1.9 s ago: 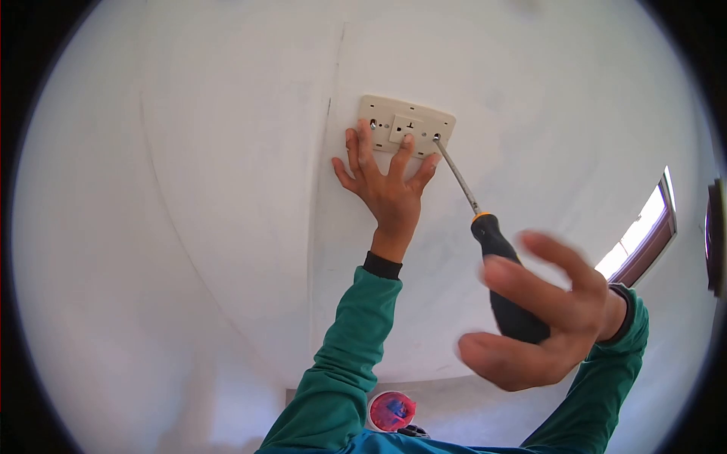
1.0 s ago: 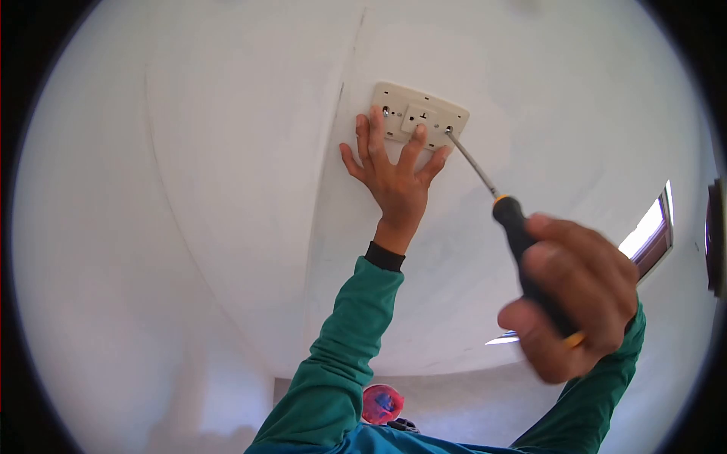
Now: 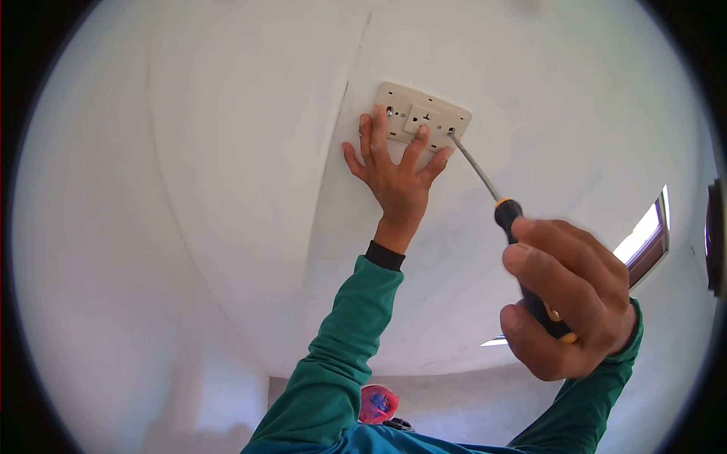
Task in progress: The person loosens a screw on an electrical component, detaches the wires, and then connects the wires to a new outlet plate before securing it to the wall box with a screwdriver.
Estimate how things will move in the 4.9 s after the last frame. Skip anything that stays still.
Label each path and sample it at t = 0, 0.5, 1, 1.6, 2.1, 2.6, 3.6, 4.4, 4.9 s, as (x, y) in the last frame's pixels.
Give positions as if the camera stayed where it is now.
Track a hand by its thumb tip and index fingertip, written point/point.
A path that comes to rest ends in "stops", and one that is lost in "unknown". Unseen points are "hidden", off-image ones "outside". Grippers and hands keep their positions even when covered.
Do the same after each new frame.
black and yellow screwdriver: (510, 216) (507, 213) (513, 210) (518, 209) (507, 210) (508, 217) (470, 223) (452, 209) (436, 215)
left hand: (447, 152)/(428, 132) (449, 152)/(428, 132) (446, 150)/(427, 133) (447, 149)/(426, 131) (448, 149)/(423, 129) (448, 149)/(425, 129) (447, 149)/(377, 116) stops
right hand: (503, 300)/(508, 302) (493, 295)/(507, 301) (522, 279)/(528, 288) (510, 294)/(534, 298) (500, 297)/(504, 318) (515, 282)/(519, 301) (477, 313)/(492, 376) (449, 291)/(467, 347) (433, 254)/(407, 288)

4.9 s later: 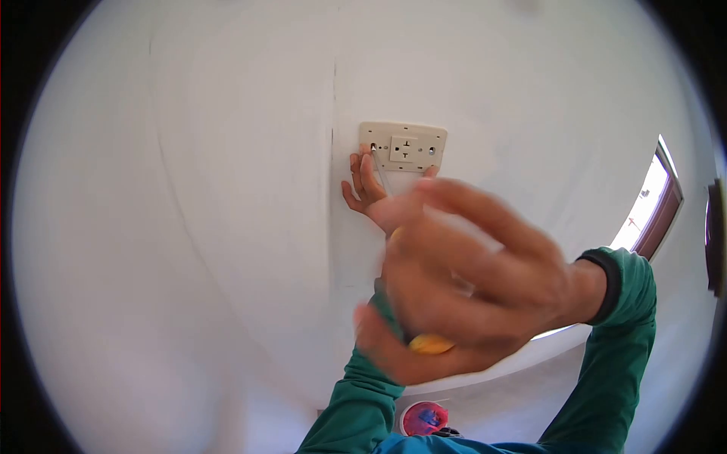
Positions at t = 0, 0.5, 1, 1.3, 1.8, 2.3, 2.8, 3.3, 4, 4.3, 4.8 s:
black and yellow screwdriver: (398, 236) (409, 221) (397, 227) (402, 211) (407, 219) (425, 201) (406, 217) (414, 204) (396, 225) (396, 243) (380, 216)
left hand: (438, 170)/(369, 154) (438, 168)/(369, 153) (430, 170)/(373, 153) (433, 173)/(367, 155) (435, 174)/(362, 153) (408, 171)/(364, 150) (398, 168)/(363, 154) (393, 171)/(369, 160) (375, 170)/(362, 161) (375, 173)/(361, 161) (379, 162)/(363, 152)
right hand: (407, 264)/(380, 291) (396, 294)/(395, 319) (389, 344)/(385, 353) (385, 324)/(379, 335) (369, 327)/(356, 341) (416, 277)/(412, 279) (364, 330)/(360, 340) (393, 269)/(388, 272) (344, 338)/(333, 353) (368, 303)/(349, 325) (399, 247)/(384, 250)

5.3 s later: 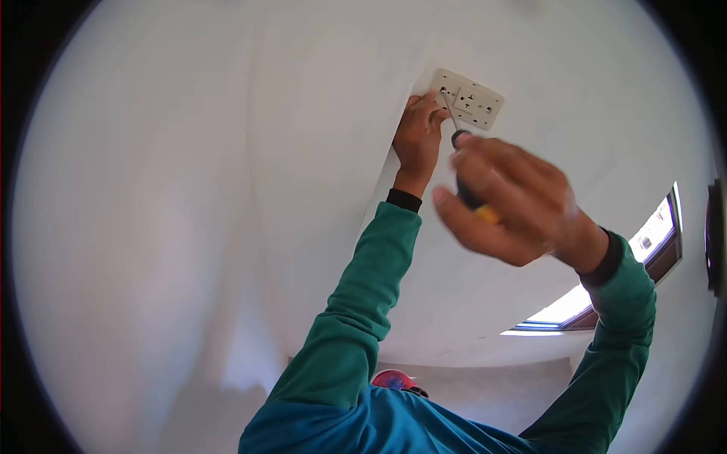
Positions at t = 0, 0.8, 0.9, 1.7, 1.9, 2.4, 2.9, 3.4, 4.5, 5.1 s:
black and yellow screwdriver: (462, 142) (471, 133) (477, 127) (486, 127) (484, 125) (504, 112) (478, 130) (474, 115) (478, 112) (464, 117)
small silver screw: (443, 91) (460, 76) (463, 74) (472, 64) (469, 61) (439, 71) (421, 79) (409, 78) (405, 88) (400, 88)
right hand: (451, 203)/(452, 201) (447, 204)/(452, 197) (457, 192)/(464, 183) (472, 189)/(483, 190) (468, 187)/(476, 180) (511, 158)/(528, 151) (485, 197)/(500, 186) (487, 162)/(499, 145) (503, 152)/(497, 130) (500, 187)/(486, 175)

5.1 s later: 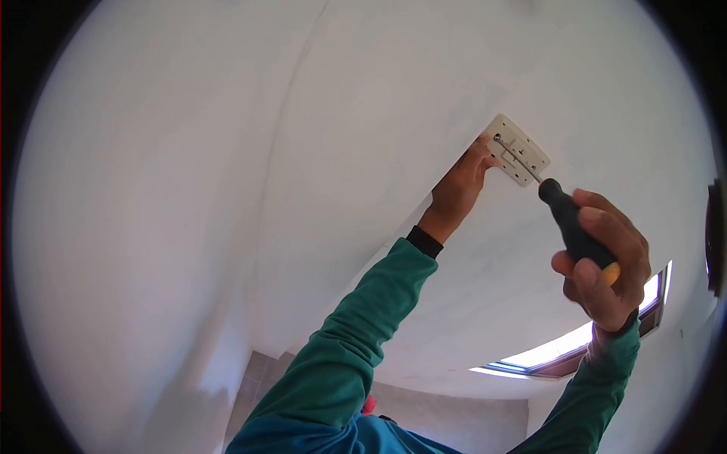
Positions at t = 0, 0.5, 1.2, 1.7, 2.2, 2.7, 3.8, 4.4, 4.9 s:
black and yellow screwdriver: (551, 193) (554, 192) (548, 191) (546, 188) (559, 177) (551, 189) (545, 188) (544, 188) (542, 197)
small silver screw: (498, 138) (494, 138) (484, 137) (485, 138) (484, 138) (484, 140) (482, 144) stops
right hand: (554, 263)/(567, 264) (560, 245)/(594, 247) (563, 244)/(590, 226) (546, 259)/(593, 214) (594, 229)/(604, 198) (569, 231)/(570, 228) (554, 230)/(570, 213) (543, 238)/(570, 226) (553, 240)/(567, 230)

